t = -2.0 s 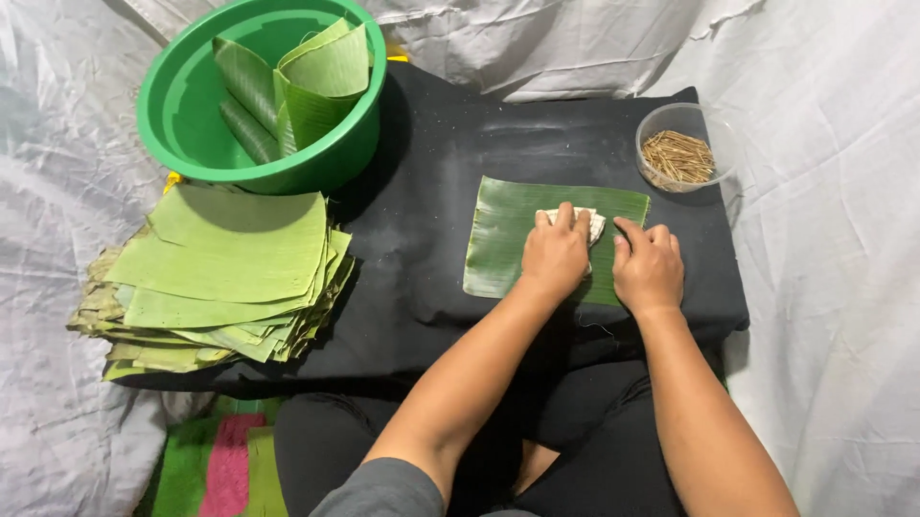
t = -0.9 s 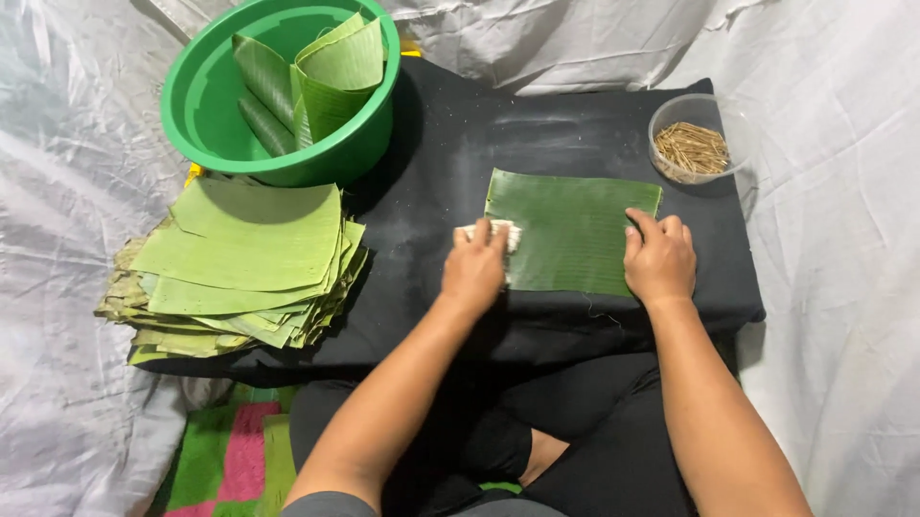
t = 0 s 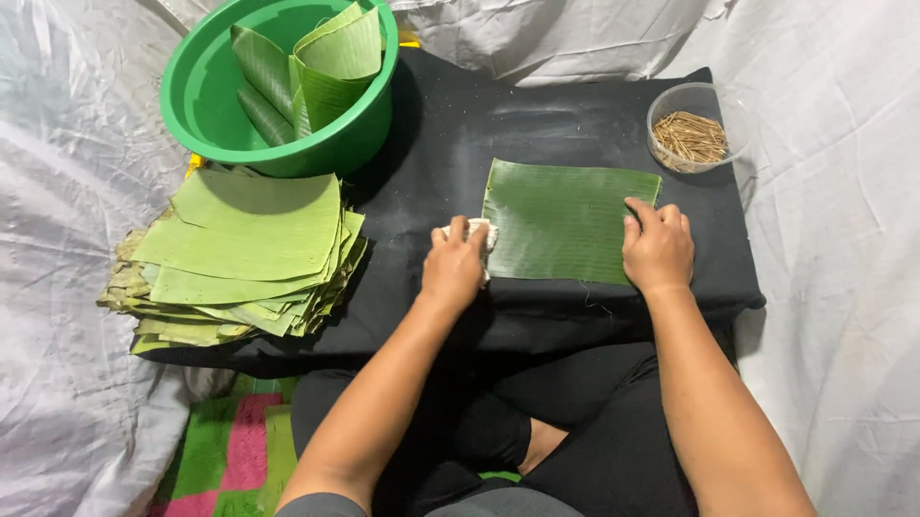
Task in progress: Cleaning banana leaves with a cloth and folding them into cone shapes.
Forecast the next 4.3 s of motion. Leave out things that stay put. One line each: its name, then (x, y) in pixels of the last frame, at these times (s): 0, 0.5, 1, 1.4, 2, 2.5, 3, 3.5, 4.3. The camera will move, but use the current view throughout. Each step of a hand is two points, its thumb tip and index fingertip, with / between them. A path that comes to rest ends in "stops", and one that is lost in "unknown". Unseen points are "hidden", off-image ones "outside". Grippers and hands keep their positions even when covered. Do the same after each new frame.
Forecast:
white checkered cloth: (467, 241) (571, 238) (508, 215) (537, 206) (569, 242) (552, 244) (625, 242) (541, 234) (542, 208)
left hand: (472, 253)/(482, 233) (578, 246)/(585, 224) (502, 215)/(511, 201) (543, 211)/(553, 198) (585, 244)/(577, 221) (500, 241)/(490, 218) stops
right hand: (627, 222)/(628, 205) (629, 220)/(628, 203) (623, 221)/(625, 204) (623, 221)/(624, 202) (629, 219)/(629, 204) (517, 249)/(537, 217) (600, 259)/(597, 231) (518, 258)/(506, 227) (521, 230)/(507, 205)

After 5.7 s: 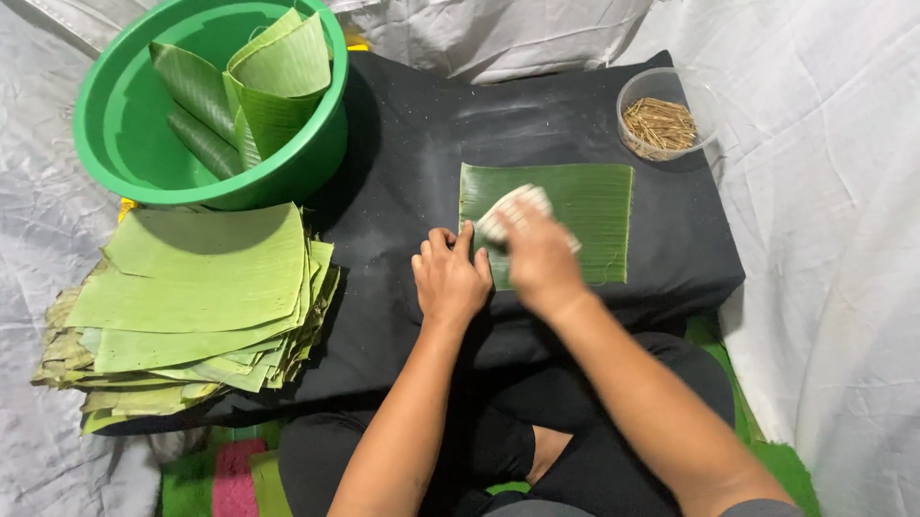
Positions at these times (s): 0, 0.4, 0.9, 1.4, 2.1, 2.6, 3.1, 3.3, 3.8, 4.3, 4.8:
white checkered cloth: (525, 220) (614, 229) (508, 246) (627, 237) (594, 189) (484, 212) (639, 220) (544, 264) (636, 257) (514, 191) (677, 220)
right hand: (516, 240)/(496, 214) (581, 249)/(578, 215) (487, 266)/(474, 237) (609, 248)/(610, 217) (579, 206)/(574, 184) (479, 234)/(471, 211) (628, 225)/(629, 203) (533, 262)/(526, 240) (614, 265)/(613, 236) (500, 213)/(491, 191) (651, 233)/(655, 210)

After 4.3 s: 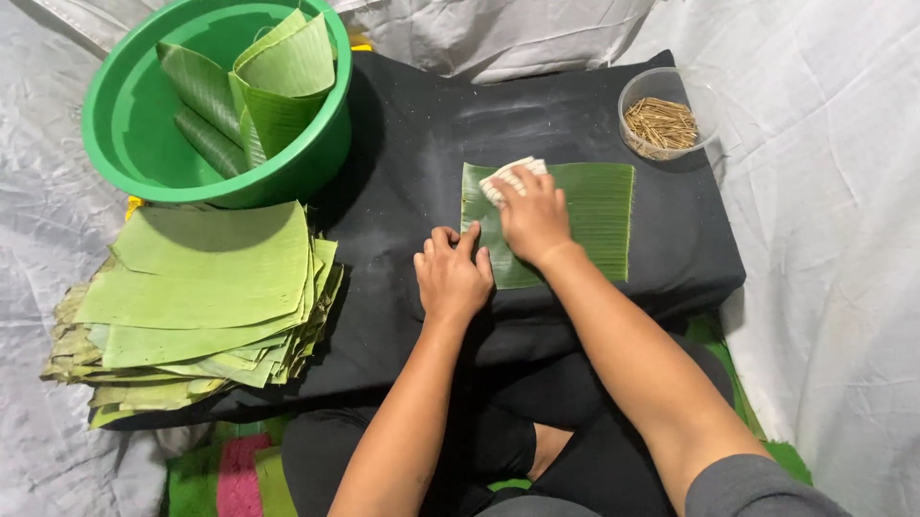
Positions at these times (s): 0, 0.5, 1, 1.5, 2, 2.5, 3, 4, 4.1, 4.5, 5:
white checkered cloth: (515, 181) (679, 208) (708, 231) stops
dark green banana leaf piece: (549, 224) (549, 224) (547, 229) (582, 251) (532, 246) (539, 252) (540, 254) (592, 348) (604, 339) (603, 344) (589, 252)
left hand: (485, 251)/(476, 230) (488, 251)/(479, 228) (484, 250)/(484, 232) (465, 258)/(462, 253) (452, 215)/(448, 225) (464, 257)/(442, 215) (472, 236)/(475, 234) (551, 263)/(548, 281) (518, 256)/(535, 282) (508, 401)/(502, 368) (553, 344)/(549, 289)
right hand: (504, 207)/(494, 185) (656, 225)/(659, 202) (546, 306)/(544, 258) (663, 227)/(674, 210) (593, 224)/(608, 190) (591, 220)/(600, 204) (585, 229)/(585, 226) (602, 314)/(608, 319) (609, 306)/(600, 300) (602, 299)/(611, 299) (689, 219)/(644, 194)

